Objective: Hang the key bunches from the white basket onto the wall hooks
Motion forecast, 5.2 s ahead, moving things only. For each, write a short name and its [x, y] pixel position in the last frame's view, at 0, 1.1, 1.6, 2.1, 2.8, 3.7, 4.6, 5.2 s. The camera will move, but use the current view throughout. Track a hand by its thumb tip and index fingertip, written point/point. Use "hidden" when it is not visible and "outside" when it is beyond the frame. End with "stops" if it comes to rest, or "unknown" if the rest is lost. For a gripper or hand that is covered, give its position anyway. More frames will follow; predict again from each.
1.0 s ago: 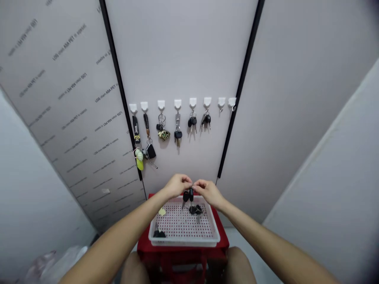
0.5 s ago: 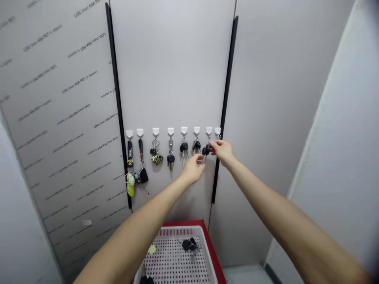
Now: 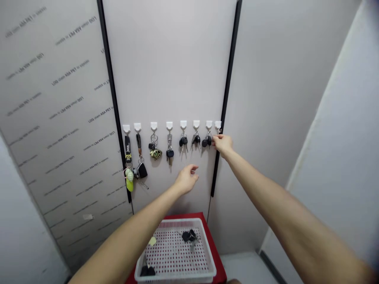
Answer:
black lanyard keychain with plush toy and neon green tag: [129, 170] [129, 170] [129, 170] [129, 170] [129, 170] [129, 170] [129, 152] [130, 176]
black fob with braided leather strap: [142, 165] [142, 165] [142, 165] [142, 165] [142, 165] [142, 165] [136, 137] [141, 158]
key bunch with yellow and black charm: [155, 151] [155, 151] [155, 151] [155, 151] [155, 151] [155, 151] [152, 139] [145, 154]
bunch of black-headed keys: [189, 236] [186, 238] [189, 208] [217, 153] [216, 143] stops
left hand: [197, 178]/[198, 169] [183, 240]/[185, 238] [187, 202]/[189, 200] [211, 168]/[214, 161] [198, 172]/[199, 165] [151, 164]/[136, 144] [123, 123]/[125, 124] [144, 147]/[146, 145]
right hand: [214, 139]/[212, 140] [191, 236]/[193, 239] [189, 206]/[187, 201] [217, 144]/[219, 147] [218, 145]/[217, 145] [157, 166]/[165, 143] [155, 125]/[154, 129] [147, 144]/[149, 148]

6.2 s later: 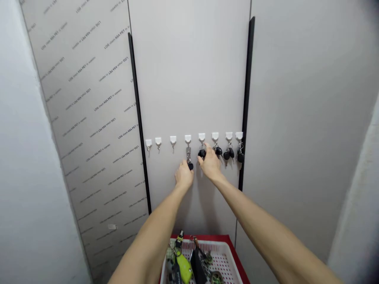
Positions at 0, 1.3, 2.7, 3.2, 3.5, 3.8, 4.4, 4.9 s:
bunch of black-headed keys: [217, 151] [217, 151] [219, 132] [220, 134] [219, 136] [206, 216] hidden hidden
bunch of black-headed keys: [229, 154] [229, 154] [220, 137] [222, 140] [223, 141] [210, 221] hidden hidden
bunch of black-headed keys: [240, 155] [240, 155] [244, 152] [245, 147] [238, 137] [219, 208] hidden hidden
left hand: [192, 169]/[188, 162] [199, 257]/[201, 246] [217, 131]/[215, 132] [219, 134]/[218, 134] [218, 137]/[218, 137] [205, 213]/[208, 212] [172, 167]/[172, 155] [169, 161]/[173, 149]

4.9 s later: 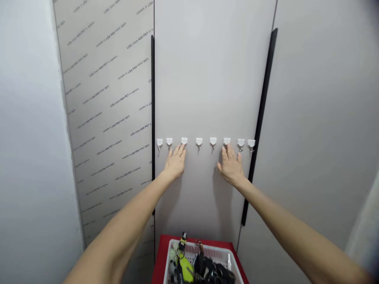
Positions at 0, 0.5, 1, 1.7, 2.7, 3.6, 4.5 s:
black lanyard keychain with plush toy and neon green tag: [184, 265] [184, 265] [184, 265] [184, 265] [184, 265] [184, 265] [176, 248]
left hand: [179, 162]/[184, 151] [166, 163]/[164, 149] [165, 166]/[163, 154] [182, 215]/[186, 238] [174, 167]/[179, 190] [179, 174]/[181, 197] [178, 224]/[177, 219]
right hand: [219, 162]/[223, 148] [234, 161]/[242, 150] [230, 165]/[232, 158] [193, 214]/[196, 236] [198, 165]/[197, 186] [198, 172]/[199, 193] [176, 216]/[175, 216]

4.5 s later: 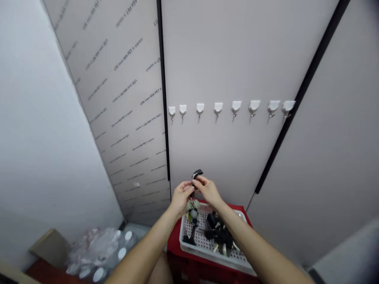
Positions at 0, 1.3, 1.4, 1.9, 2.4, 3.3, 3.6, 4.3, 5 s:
black lanyard keychain with plush toy and neon green tag: [192, 207] [172, 158] stops
black fob with braided leather strap: [211, 220] [211, 220] [211, 220] [211, 220] [205, 216] [191, 162] [181, 148] stops
left hand: [195, 188]/[193, 184] [173, 142]/[172, 137] [173, 143]/[171, 137] [201, 208]/[202, 204] [212, 209]/[211, 204] [193, 148]/[194, 152] [184, 130]/[185, 135] [187, 164]/[185, 156] [208, 229]/[209, 225]
right hand: [193, 182]/[192, 182] [173, 132]/[175, 134] [180, 145]/[181, 145] [213, 209]/[211, 206] [211, 195]/[213, 198] [186, 137]/[189, 136] [180, 120]/[183, 121] [214, 206]/[213, 204] [235, 215]/[231, 214]

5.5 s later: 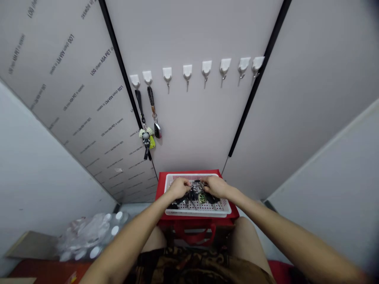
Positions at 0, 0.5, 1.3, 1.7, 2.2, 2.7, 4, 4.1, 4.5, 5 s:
key bunch with yellow and black charm: [200, 195] [187, 186] [192, 167] [178, 129] [169, 105] stops
black keys on silver clip: hidden hidden hidden hidden hidden hidden [181, 161] [188, 159] [189, 112] [192, 112]
left hand: [189, 188]/[191, 189] [185, 179]/[187, 178] [189, 166]/[190, 158] [174, 125]/[174, 119] [164, 103]/[162, 94] [178, 181]/[182, 174] [181, 155]/[181, 153] [188, 148]/[189, 150] [188, 95]/[191, 100] [190, 95]/[193, 98]
right hand: [204, 189]/[201, 186] [190, 184]/[185, 182] [189, 153]/[191, 154] [177, 110]/[179, 111] [169, 85]/[167, 84] [188, 167]/[184, 167] [190, 149]/[191, 148] [189, 138]/[190, 137] [189, 83]/[188, 84] [193, 84]/[187, 83]

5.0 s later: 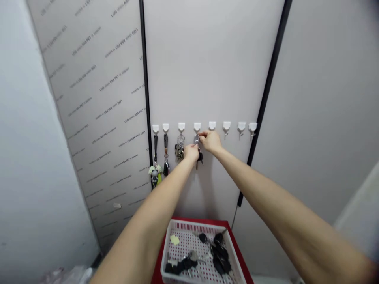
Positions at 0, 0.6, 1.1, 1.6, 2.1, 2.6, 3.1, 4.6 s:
bunch of black-headed keys: [204, 238] [204, 242] [204, 245] [201, 218] [211, 146] [209, 143] stops
bunch of black-headed keys: [188, 263] [188, 263] [188, 263] [188, 263] [188, 263] [188, 263] [189, 260] [227, 138]
left hand: [199, 143]/[202, 146] [204, 240]/[210, 234] [195, 239]/[197, 243] [202, 207]/[202, 210] [214, 151]/[216, 140] [208, 168]/[209, 157] [184, 265]/[185, 260] [225, 149]/[225, 137]
right hand: [202, 136]/[197, 134] [222, 243]/[216, 242] [217, 249]/[216, 250] [204, 211]/[204, 215] [215, 134]/[215, 136] [219, 141]/[218, 138] [195, 263]/[188, 257] [232, 130]/[230, 133]

